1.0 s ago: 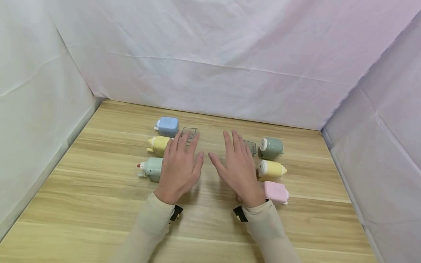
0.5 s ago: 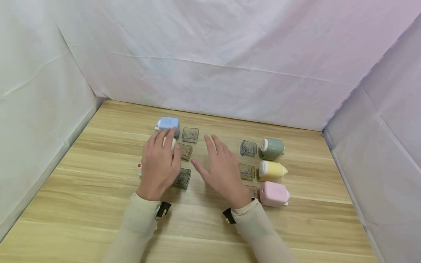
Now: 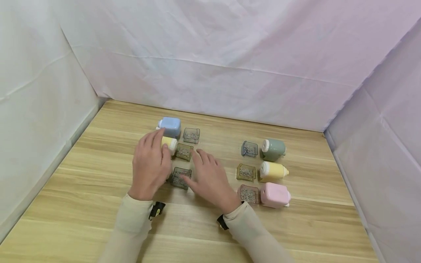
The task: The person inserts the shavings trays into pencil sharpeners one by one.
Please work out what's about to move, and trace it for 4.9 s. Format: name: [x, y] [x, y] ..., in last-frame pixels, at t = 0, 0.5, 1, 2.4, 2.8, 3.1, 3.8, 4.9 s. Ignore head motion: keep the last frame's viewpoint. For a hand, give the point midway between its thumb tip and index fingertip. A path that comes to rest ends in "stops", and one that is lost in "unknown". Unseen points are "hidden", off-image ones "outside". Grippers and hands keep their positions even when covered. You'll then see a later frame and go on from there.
left hand: [163, 137] [160, 137] [160, 132] [158, 172] stops
right hand: [185, 164] [183, 177] [184, 179] [183, 178] [180, 176] [178, 175] [175, 177] [172, 171]

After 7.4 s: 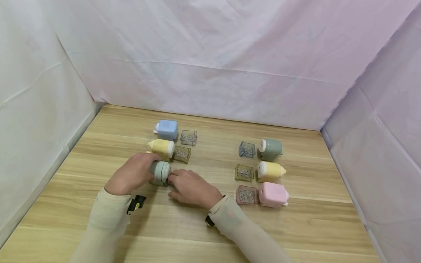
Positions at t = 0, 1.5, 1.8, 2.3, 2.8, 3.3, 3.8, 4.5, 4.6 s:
left hand: [154, 174] [161, 143] [159, 133] [161, 133] [163, 137] [161, 148] stops
right hand: [170, 192] [180, 150] [183, 144] [183, 152] [185, 153] [185, 154] [184, 154] [180, 153] [179, 153]

